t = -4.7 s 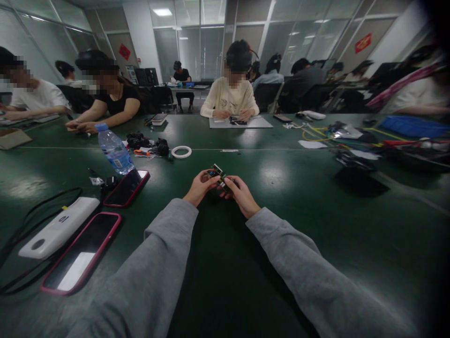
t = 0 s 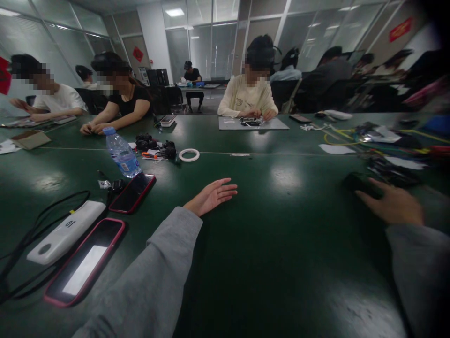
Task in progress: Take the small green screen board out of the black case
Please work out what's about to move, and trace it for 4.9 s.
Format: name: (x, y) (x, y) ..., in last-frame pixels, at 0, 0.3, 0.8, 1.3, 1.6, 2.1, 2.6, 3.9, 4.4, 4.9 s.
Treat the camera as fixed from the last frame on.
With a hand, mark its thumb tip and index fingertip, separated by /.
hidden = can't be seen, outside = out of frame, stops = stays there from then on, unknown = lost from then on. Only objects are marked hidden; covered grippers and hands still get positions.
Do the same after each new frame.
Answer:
small green screen board: hidden (236, 178) (216, 181) stops
black case: hidden (236, 180) (215, 187) (218, 184) (215, 186) (217, 188) (219, 185) stops
left hand: (221, 181)/(230, 179) (222, 185)/(226, 179) (222, 185)/(223, 183) (219, 184)/(220, 179) (217, 186)/(217, 180) (218, 189)/(215, 183) stops

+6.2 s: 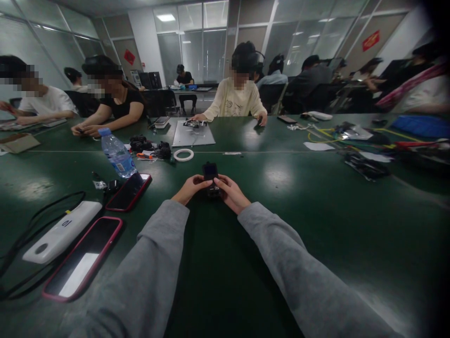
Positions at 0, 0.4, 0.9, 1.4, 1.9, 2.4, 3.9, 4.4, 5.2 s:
black case: (212, 179) (211, 179) (211, 179) (211, 180) (212, 180) (214, 176) (203, 184) stops
left hand: (208, 182)/(208, 180) (209, 183)/(207, 180) (208, 182)/(207, 180) (209, 182)/(207, 180) (209, 182)/(208, 180) (200, 172)/(205, 175) (194, 171)/(211, 175) stops
right hand: (216, 181)/(215, 176) (216, 180)/(215, 176) (216, 180)/(215, 176) (216, 180)/(215, 175) (217, 181)/(215, 175) (222, 177)/(218, 177) (203, 194)/(205, 178) (206, 192)/(206, 178) (208, 191)/(208, 177)

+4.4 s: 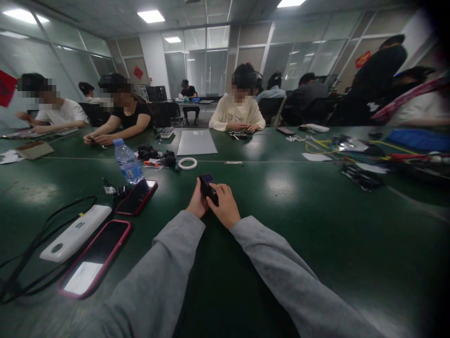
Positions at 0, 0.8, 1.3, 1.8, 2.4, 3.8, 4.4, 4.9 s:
black case: (209, 189) (210, 186) (209, 186) (209, 186) (211, 184) (212, 182) (218, 173) (224, 172)
right hand: (210, 196)/(210, 184) (211, 196)/(212, 183) (212, 195)/(211, 183) (211, 195)/(211, 182) (210, 194)/(215, 179) (211, 193)/(214, 181) (226, 184)/(225, 176) (235, 179)/(231, 170)

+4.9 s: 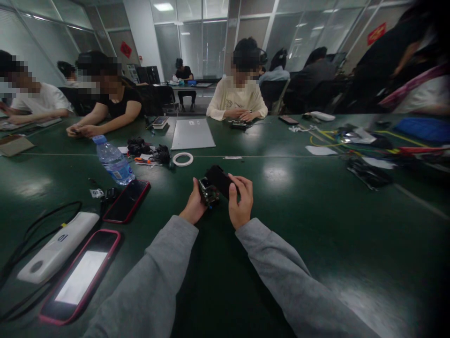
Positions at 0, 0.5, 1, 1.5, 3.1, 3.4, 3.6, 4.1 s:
small green screen board: (208, 192) (204, 190) (204, 190) (204, 188) (201, 192) stops
black case: (221, 182) (220, 185) (223, 182) (223, 185) hidden hidden (353, 196) (353, 196)
left hand: (196, 179)/(212, 180) (193, 179)/(209, 180) (193, 179)/(208, 180) (192, 179)/(207, 180) (187, 178)/(206, 181) stops
right hand: (234, 187)/(230, 176) (227, 184)/(227, 175) (220, 190)/(227, 174) (229, 186)/(228, 178) unknown

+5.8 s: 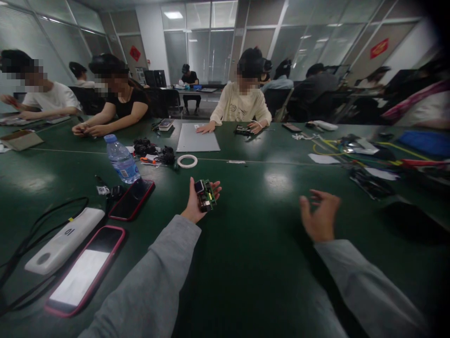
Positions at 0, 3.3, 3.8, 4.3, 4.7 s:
small green screen board: (205, 195) hidden hidden (353, 202) (224, 193)
black case: (411, 221) hidden hidden (351, 203) (224, 196)
left hand: (194, 179)/(211, 184) (212, 185)/(221, 186) (212, 185)/(221, 186) (214, 186)/(221, 186) (221, 191)/(212, 179)

